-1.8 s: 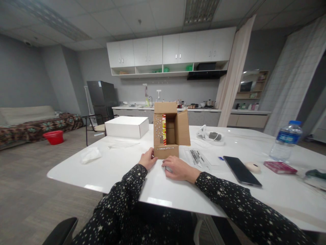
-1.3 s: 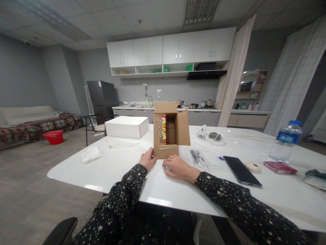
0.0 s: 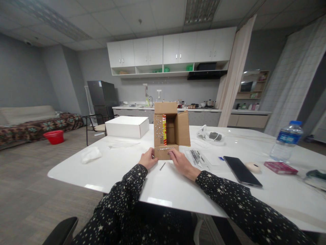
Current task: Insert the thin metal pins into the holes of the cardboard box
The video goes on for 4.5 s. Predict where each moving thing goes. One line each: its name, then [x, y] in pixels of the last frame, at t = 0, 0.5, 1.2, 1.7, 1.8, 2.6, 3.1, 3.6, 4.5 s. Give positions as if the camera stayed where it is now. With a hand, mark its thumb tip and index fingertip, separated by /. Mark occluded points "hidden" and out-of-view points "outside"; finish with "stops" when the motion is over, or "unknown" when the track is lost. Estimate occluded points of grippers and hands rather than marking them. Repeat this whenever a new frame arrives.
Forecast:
thin metal pin: [170, 152] [175, 149] stops
left hand: [157, 159]/[156, 154] [157, 159]/[156, 152] [155, 156]/[156, 154] [154, 154]/[155, 155] stops
right hand: [171, 153]/[168, 155] [179, 144]/[177, 146] [178, 143]/[176, 146] [178, 144]/[176, 146] [177, 144]/[176, 146] [176, 148]/[175, 148] stops

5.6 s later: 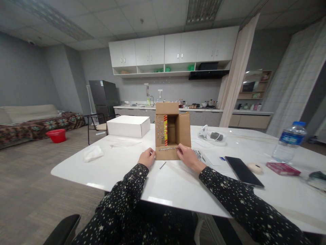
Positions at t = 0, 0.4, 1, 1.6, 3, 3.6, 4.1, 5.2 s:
thin metal pin: [163, 165] [163, 165] [163, 165] [163, 165] [163, 165] [162, 168] hidden [168, 157]
right hand: [179, 150]/[177, 151] [179, 151]/[177, 152] [178, 151]/[178, 151] [178, 153]/[177, 150] [166, 168]/[163, 167] [165, 169]/[162, 170] [166, 169]/[166, 171] [171, 159]/[165, 157]

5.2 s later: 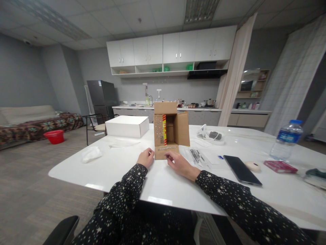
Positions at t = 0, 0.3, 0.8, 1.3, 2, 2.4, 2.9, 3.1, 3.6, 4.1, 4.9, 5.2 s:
thin metal pin: [167, 157] [170, 152] [176, 148] [178, 148] [176, 149] stops
right hand: [170, 159]/[164, 157] [172, 154]/[167, 152] [177, 150]/[176, 148] [179, 149]/[178, 147] [177, 151]/[176, 149] [174, 152]/[173, 151] [175, 152]/[171, 150] [176, 150]/[172, 149] [177, 149]/[173, 148] [176, 149]/[172, 148] [175, 151]/[171, 150] [175, 152]/[172, 151]

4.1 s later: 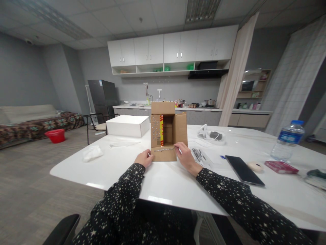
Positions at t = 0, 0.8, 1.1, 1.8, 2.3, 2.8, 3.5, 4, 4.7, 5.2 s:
right hand: [177, 148]/[173, 147] [176, 150]/[172, 149] [176, 151]/[172, 150] [176, 152]/[171, 150] [175, 153]/[171, 150] [175, 153]/[171, 149] [175, 154]/[174, 150] [173, 159]/[173, 159] [174, 155]/[174, 155] [175, 151]/[174, 149]

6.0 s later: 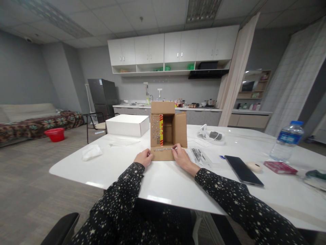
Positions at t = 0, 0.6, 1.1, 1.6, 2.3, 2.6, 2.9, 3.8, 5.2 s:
thin metal pin: [173, 147] [174, 147] [174, 147] [173, 147] [172, 147] [170, 148] [163, 159] [165, 162] [166, 163]
right hand: [174, 150]/[173, 149] [173, 149]/[174, 147] [174, 149]/[174, 148] [173, 148]/[174, 146] [173, 148]/[171, 147] [170, 150]/[169, 150] [164, 161]/[162, 160] [165, 163]/[162, 164] [171, 153]/[169, 150]

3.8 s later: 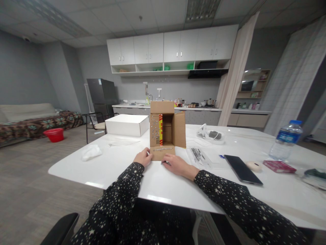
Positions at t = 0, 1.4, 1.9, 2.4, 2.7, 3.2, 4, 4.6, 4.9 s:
right hand: [164, 163]/[162, 164] [170, 153]/[169, 150] [172, 150]/[171, 149] stops

